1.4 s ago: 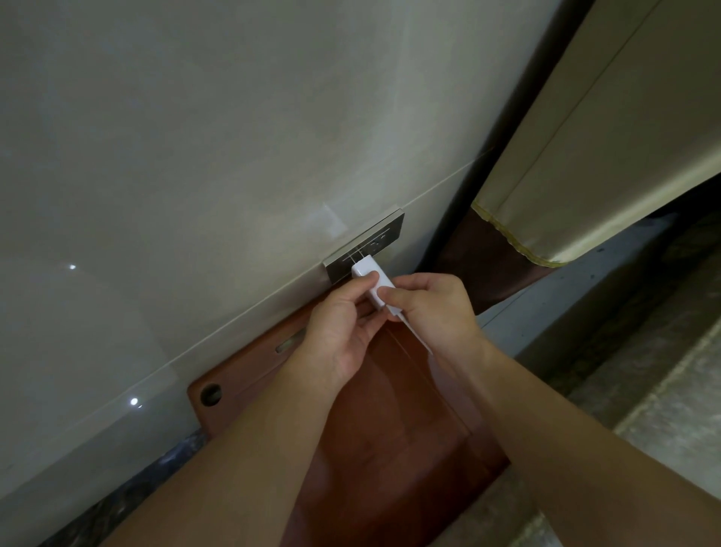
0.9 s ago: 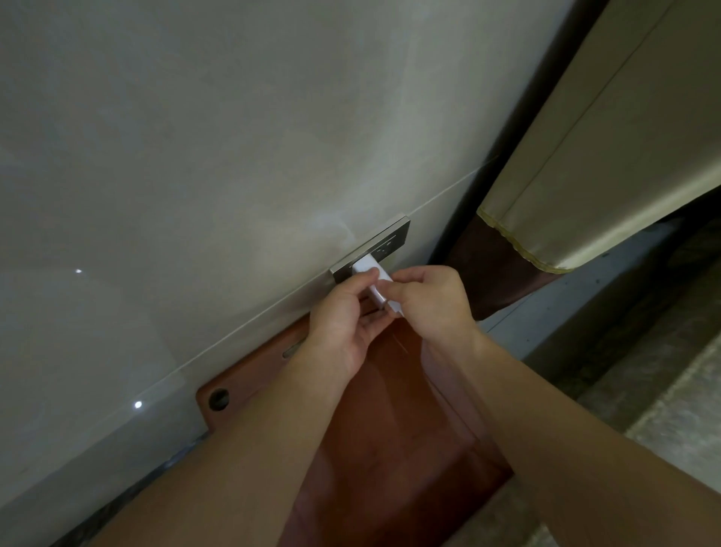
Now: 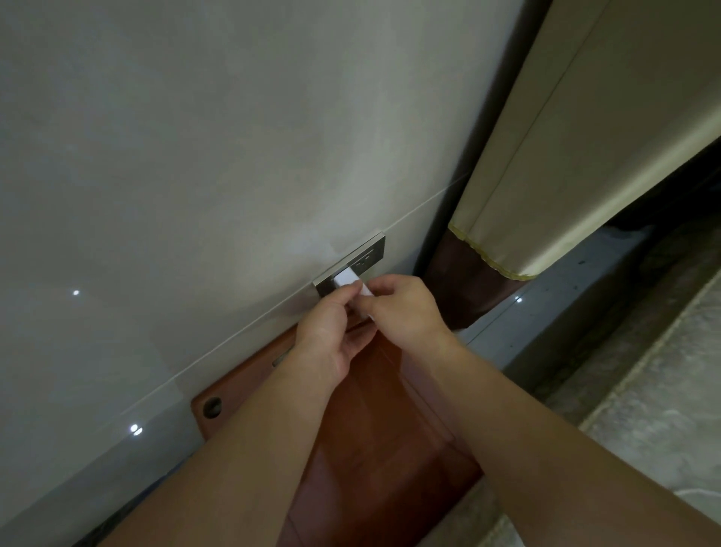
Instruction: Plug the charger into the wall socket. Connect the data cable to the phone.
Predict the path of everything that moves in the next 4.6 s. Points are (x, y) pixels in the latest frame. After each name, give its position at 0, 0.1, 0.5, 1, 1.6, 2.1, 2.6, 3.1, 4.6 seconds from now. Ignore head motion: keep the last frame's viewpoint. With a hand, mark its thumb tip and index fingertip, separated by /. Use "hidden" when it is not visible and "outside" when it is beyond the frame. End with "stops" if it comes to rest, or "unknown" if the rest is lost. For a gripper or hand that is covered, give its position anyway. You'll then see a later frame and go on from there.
white data cable: (411, 353) (415, 357) outside outside outside outside outside outside hidden
left hand: (362, 286)/(367, 294) (357, 287)/(354, 301) (374, 289)/(349, 277) unknown
right hand: (351, 296)/(354, 300) (364, 295)/(366, 286) (429, 317)/(448, 293) outside unknown

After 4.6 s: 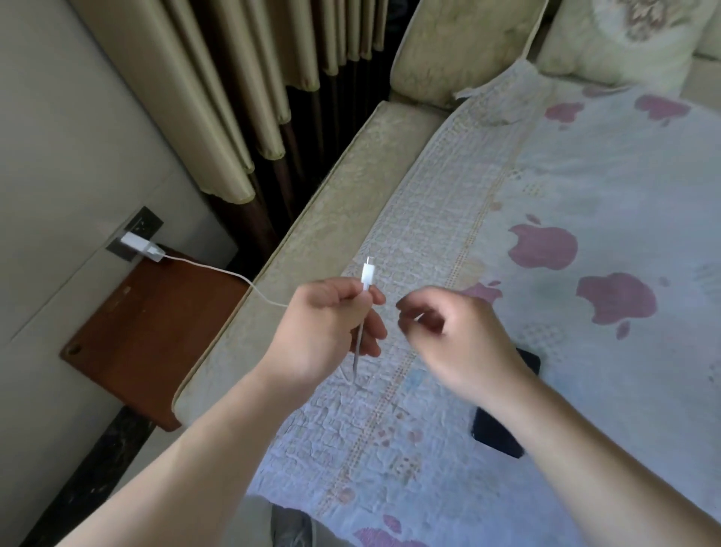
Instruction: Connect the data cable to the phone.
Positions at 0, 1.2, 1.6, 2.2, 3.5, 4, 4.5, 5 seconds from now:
white data cable: (282, 305) (288, 504) (359, 481) (341, 450) (327, 438) stops
left hand: (362, 295)/(380, 308) outside (554, 520)/outside (485, 476)/(495, 511) (484, 473)/(486, 490) (487, 456)/(480, 470) (484, 459)/(488, 477) (482, 459)/(489, 480)
right hand: (400, 317)/(394, 309) outside/(489, 514) (557, 517)/(530, 469) (521, 402)/(499, 359) (499, 398)/(490, 340) (502, 403)/(492, 346) stops

